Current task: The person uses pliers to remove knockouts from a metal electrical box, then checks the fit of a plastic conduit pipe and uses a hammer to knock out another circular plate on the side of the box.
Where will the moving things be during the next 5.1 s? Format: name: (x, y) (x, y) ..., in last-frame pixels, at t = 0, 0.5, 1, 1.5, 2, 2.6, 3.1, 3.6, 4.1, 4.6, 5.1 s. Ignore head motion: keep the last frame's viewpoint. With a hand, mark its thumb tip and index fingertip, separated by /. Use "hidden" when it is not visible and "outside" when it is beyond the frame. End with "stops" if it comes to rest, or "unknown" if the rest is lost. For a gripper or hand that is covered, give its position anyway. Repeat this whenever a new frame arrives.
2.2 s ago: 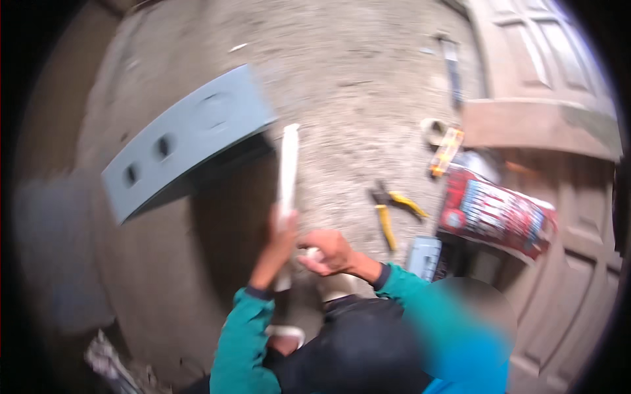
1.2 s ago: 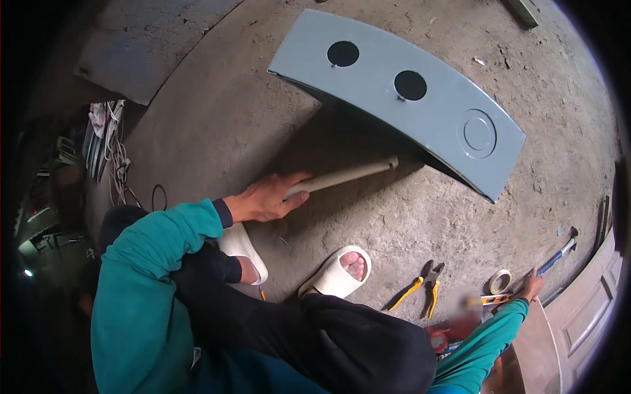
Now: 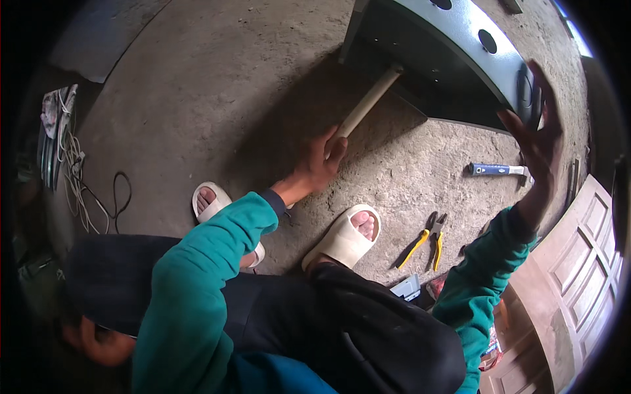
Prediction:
gray metal electrical box: (444, 61) (451, 75) (456, 79) (460, 72) (435, 58) (426, 49) (470, 79) (481, 103) (442, 65) (494, 117) (403, 73)
white plastic pipe with nail: (347, 128) (343, 127) (356, 125) (345, 114) (328, 115) (329, 114) (358, 145) (359, 138) (348, 133) (305, 94) outside
left hand: (343, 144)/(336, 130) (337, 144)/(333, 127) (347, 142)/(343, 123) (333, 136)/(325, 117) (324, 133)/(316, 118) (322, 136)/(317, 120) (343, 163)/(340, 142) (345, 159)/(348, 136) (336, 153)/(330, 132) (318, 126)/(309, 126) (183, 9)/outside
right hand: (499, 111)/(535, 66) (483, 118)/(525, 87) (493, 141)/(534, 108) (497, 151)/(531, 107) (480, 138)/(514, 84) (472, 110)/(518, 58) (503, 145)/(537, 99) (514, 179)/(547, 141) (490, 135)/(517, 73) (533, 211)/(533, 192) (489, 215)/(479, 194)

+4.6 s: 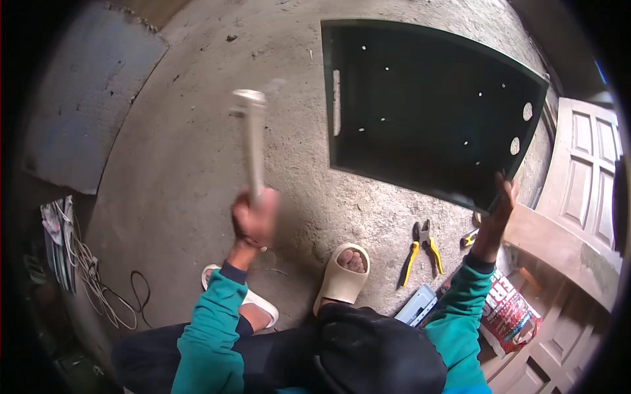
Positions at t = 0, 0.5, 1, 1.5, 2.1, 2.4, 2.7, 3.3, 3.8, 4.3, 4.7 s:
gray metal electrical box: (426, 113) (310, 131) (302, 139) (321, 122) (355, 110) (349, 115) (346, 117) (317, 99) (318, 77) (327, 67) (327, 67)
white plastic pipe with nail: (256, 172) (137, 122) (122, 137) (172, 151) (277, 204) (284, 195) (293, 187) (286, 179) (287, 162) (285, 154) (284, 156)
left hand: (274, 196)/(269, 196) (137, 177)/(190, 119) (130, 206)/(164, 143) (177, 177)/(186, 162) (276, 216)/(268, 204) (279, 212)/(273, 194) (289, 203)/(283, 189) (286, 194)/(278, 182) (287, 174)/(279, 166) (281, 169)/(274, 161) (282, 168)/(277, 159)
right hand: (500, 179)/(496, 160) (444, 210)/(431, 194) (457, 215)/(437, 173) (450, 177)/(442, 128) (406, 138)/(412, 77) (400, 141)/(406, 71) (404, 145)/(398, 70) (376, 108)/(366, 48) (375, 70)/(356, 17) (444, 47)/(446, 29) (449, 154)/(456, 156)

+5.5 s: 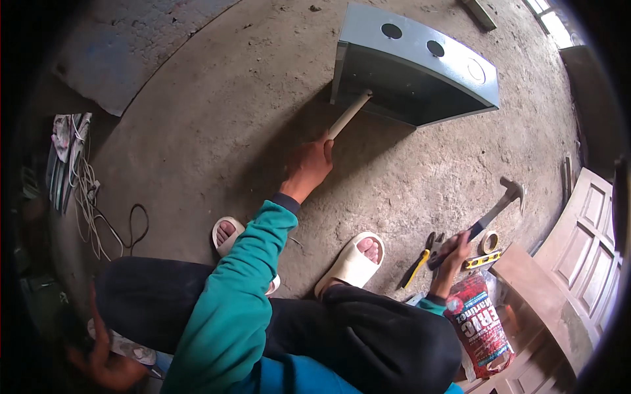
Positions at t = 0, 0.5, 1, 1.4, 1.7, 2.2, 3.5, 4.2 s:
white plastic pipe with nail: (333, 132) (337, 131) (336, 130) (339, 129) (335, 133) (331, 134) (325, 133) (327, 145)
blue-handled claw hammer: (479, 227) (401, 179) (392, 161) (397, 158) (388, 156) (389, 156) (395, 163) (384, 153)
left hand: (331, 143)/(327, 132) (334, 140)/(330, 133) (332, 141)/(328, 131) (333, 141)/(329, 134) (333, 141)/(329, 138) (329, 139)/(328, 135) (326, 144)/(324, 136) (323, 151)/(319, 152)
right hand: (466, 229)/(461, 236) (391, 189)/(400, 176) (382, 167)/(391, 160) (379, 162)/(392, 149) (377, 158)/(389, 145) (381, 156)/(388, 147) (390, 158)/(392, 160) (376, 145)/(381, 145)

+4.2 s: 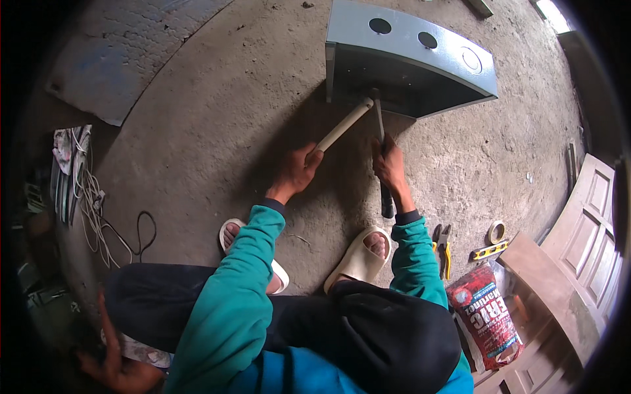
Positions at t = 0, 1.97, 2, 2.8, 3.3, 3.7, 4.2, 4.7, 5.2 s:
gray metal electrical box: (407, 61) (407, 61) (407, 61) (407, 61) (403, 68) (421, 70) (364, 64) (319, 73) (321, 73)
white plastic pipe with nail: (324, 145) (333, 131) (332, 133) (303, 172) (295, 173) stops
blue-handled claw hammer: (383, 148) (390, 154) (390, 156) (428, 210) stops
round metal knockout disc: hidden hidden hidden hidden hidden hidden (423, 32) (423, 32) (469, 77)
left hand: (321, 151)/(317, 152) (334, 140)/(330, 142) (334, 141)/(329, 142) (302, 172)/(298, 159) (332, 148)/(327, 133) (322, 124)/(310, 57) (367, 77)/outside (318, 88)/(349, 38) (373, 90)/(372, 49)
right hand: (374, 141)/(379, 140) (381, 151)/(386, 148) (382, 151)/(386, 148) (435, 191)/(466, 173) (394, 55)/(391, 14) (522, 88)/(528, 65) (457, 130)/(465, 96) (365, 122)/(406, 47) (370, 116)/(398, 63)

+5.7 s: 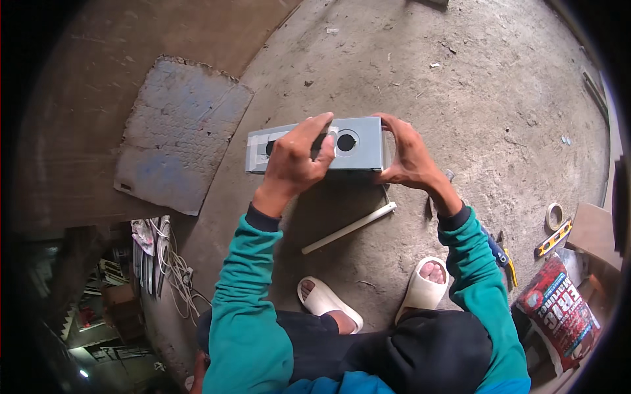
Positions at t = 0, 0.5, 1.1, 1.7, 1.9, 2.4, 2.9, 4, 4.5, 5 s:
gray metal electrical box: (317, 153) (318, 149) (316, 150) (315, 154) (324, 148) (319, 154) (317, 153) (328, 152) (329, 145) (334, 148)
round metal knockout disc: (332, 132) (338, 141) (322, 146) hidden hidden hidden hidden hidden (417, 243) (464, 227)
left hand: (334, 140)/(329, 113) (329, 138)/(317, 144) (320, 140)/(317, 141) (265, 168)/(259, 166) (341, 216)/(337, 208) (336, 221)/(331, 217) (327, 226)/(329, 212) (274, 169)/(267, 123) (267, 168)/(264, 118) (262, 170)/(257, 123)
right hand: (372, 172)/(373, 118) (369, 169)/(374, 115) (365, 169)/(369, 114) (369, 179)/(373, 120) (376, 171)/(385, 99) (369, 168)/(365, 114) (369, 164)/(366, 112) (422, 243)/(424, 231) (419, 243)/(424, 234) (462, 222)/(460, 218)

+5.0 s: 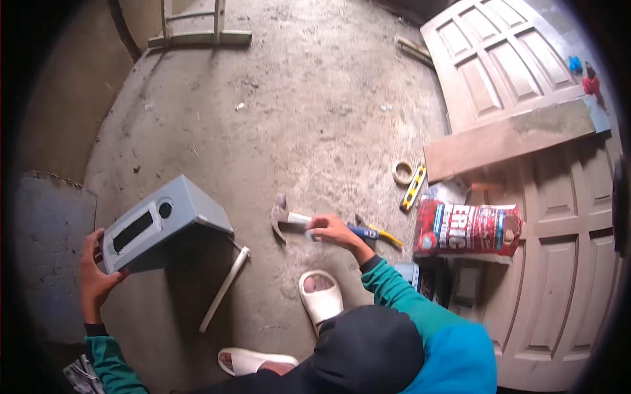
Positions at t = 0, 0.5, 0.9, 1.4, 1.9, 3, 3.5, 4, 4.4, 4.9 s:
gray metal electrical box: (168, 227) (164, 226) (156, 234) (154, 226) (151, 235) (165, 244) (148, 251) (154, 238) (161, 237) (176, 224)
white plastic pipe with nail: (225, 288) (225, 288) (225, 288) (225, 288) (224, 289) (325, 206) stops
round metal knockout disc: (310, 234) (330, 177) (349, 124) hidden hidden hidden hidden hidden hidden hidden
left hand: (121, 272)/(101, 228) (130, 271)/(107, 230) (130, 275)/(107, 236) (134, 267)/(107, 230) (137, 269)/(108, 234) (151, 257)/(122, 222) (146, 278)/(118, 244) (147, 280)/(119, 242) (154, 289)/(114, 253) (170, 265)/(128, 232)
right hand: (311, 232)/(308, 230) (375, 155)/(383, 153) (267, 201)/(263, 169) (256, 298)/(250, 285) (245, 286)/(232, 279) (360, 167)/(363, 155) (206, 146)/(181, 129) (211, 209)/(168, 160) (211, 192)/(189, 172) (231, 178)/(194, 150)

